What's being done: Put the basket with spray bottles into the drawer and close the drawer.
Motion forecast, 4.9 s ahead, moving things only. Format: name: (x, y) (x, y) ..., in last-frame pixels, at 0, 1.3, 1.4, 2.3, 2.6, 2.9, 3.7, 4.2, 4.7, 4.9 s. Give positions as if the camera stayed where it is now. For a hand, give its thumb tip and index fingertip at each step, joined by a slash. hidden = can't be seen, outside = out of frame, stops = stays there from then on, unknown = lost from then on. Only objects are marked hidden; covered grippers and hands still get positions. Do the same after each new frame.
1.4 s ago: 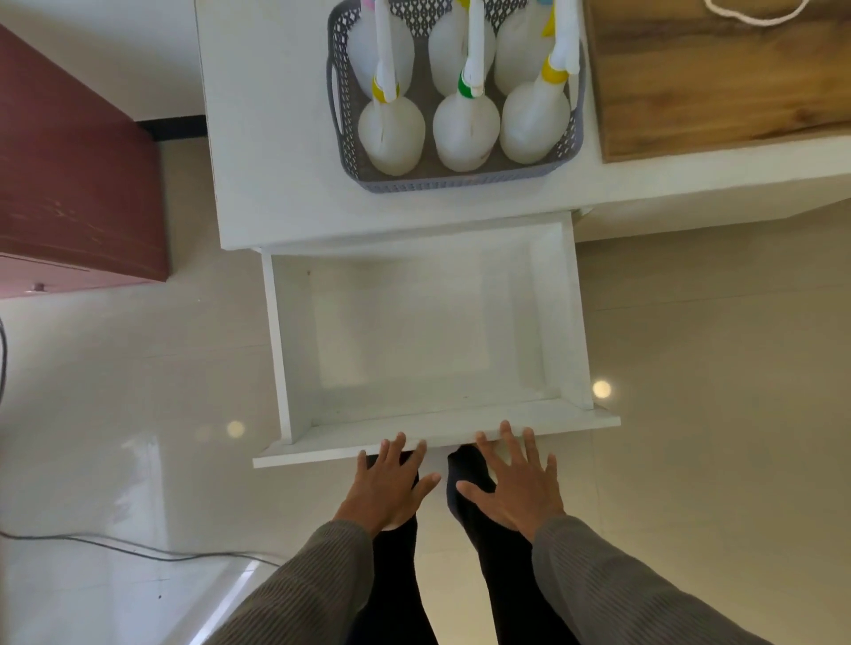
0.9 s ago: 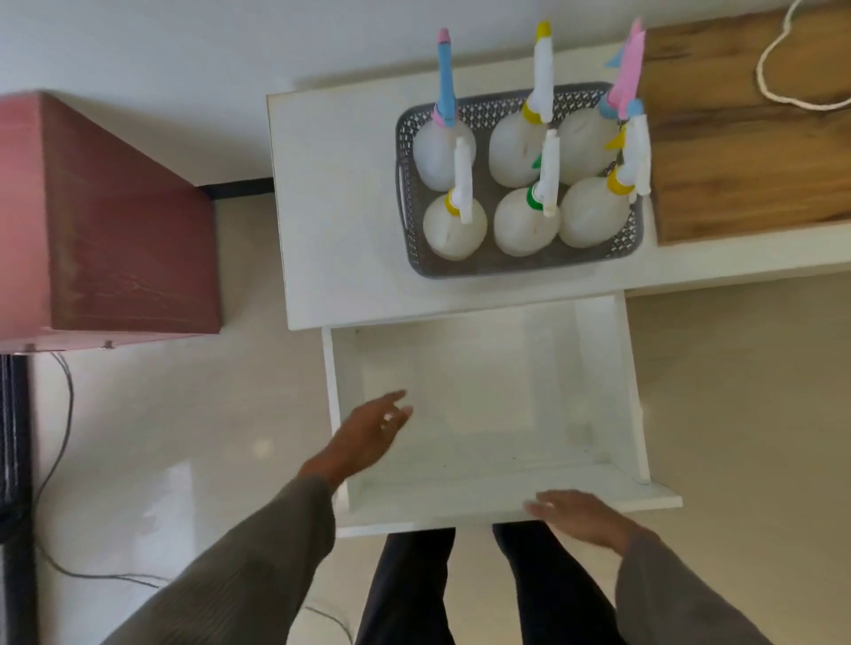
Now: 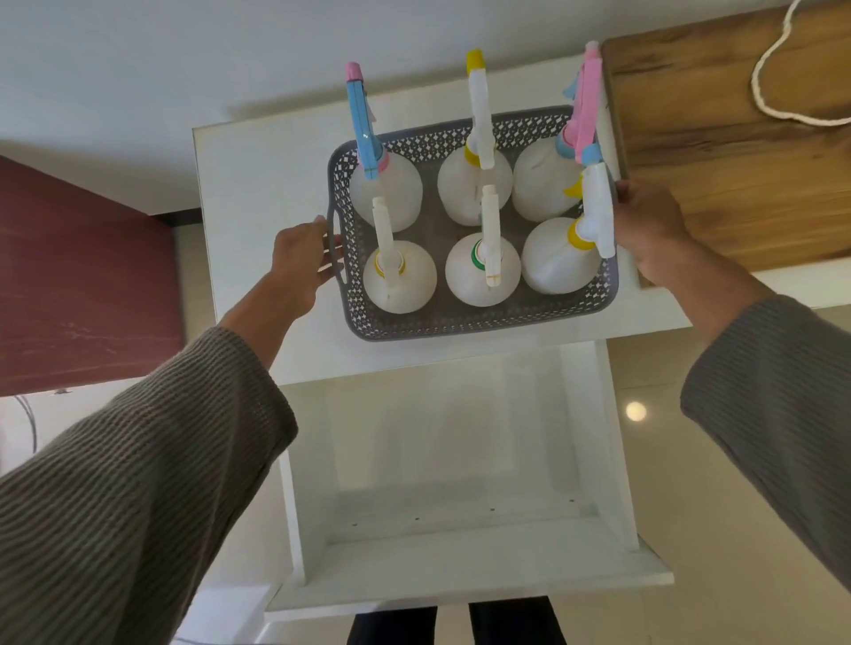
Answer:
gray basket with spray bottles: (472, 226) (456, 310) (450, 347) (432, 486) (434, 459) (438, 443) (439, 432) (436, 445) stops
left hand: (322, 225)/(340, 231) (293, 293)/(325, 306) (284, 328)/(318, 337) (328, 467)/(341, 472) (346, 447)/(355, 452) (358, 437)/(364, 438) (369, 431)/(369, 429) (361, 449)/(357, 441) (417, 606)/(407, 557) (434, 637)/(420, 585)

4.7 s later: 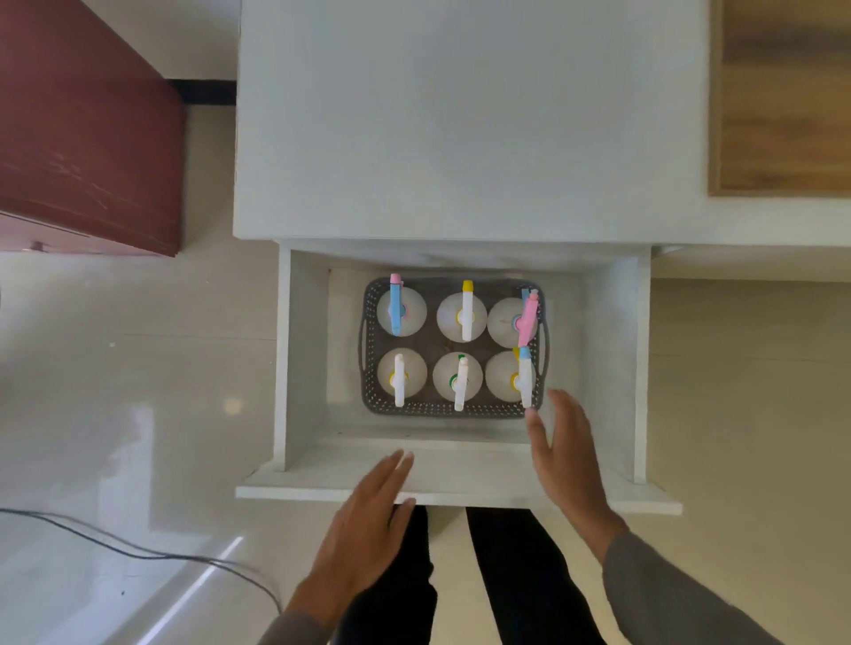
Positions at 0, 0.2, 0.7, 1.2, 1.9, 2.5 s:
white drawer: (460, 380) (460, 380) (456, 378) (461, 350) (465, 317) (465, 287)
left hand: (412, 495)/(407, 446) (423, 532)/(418, 475) (426, 560)/(425, 491) (429, 527)/(427, 458) (427, 439)/(429, 378) (431, 365)/(433, 295)
right hand: (532, 413)/(547, 392) (489, 492)/(509, 444) (462, 553)/(490, 494) (456, 522)/(488, 460) (460, 440)/(491, 377) (467, 362)/(493, 298)

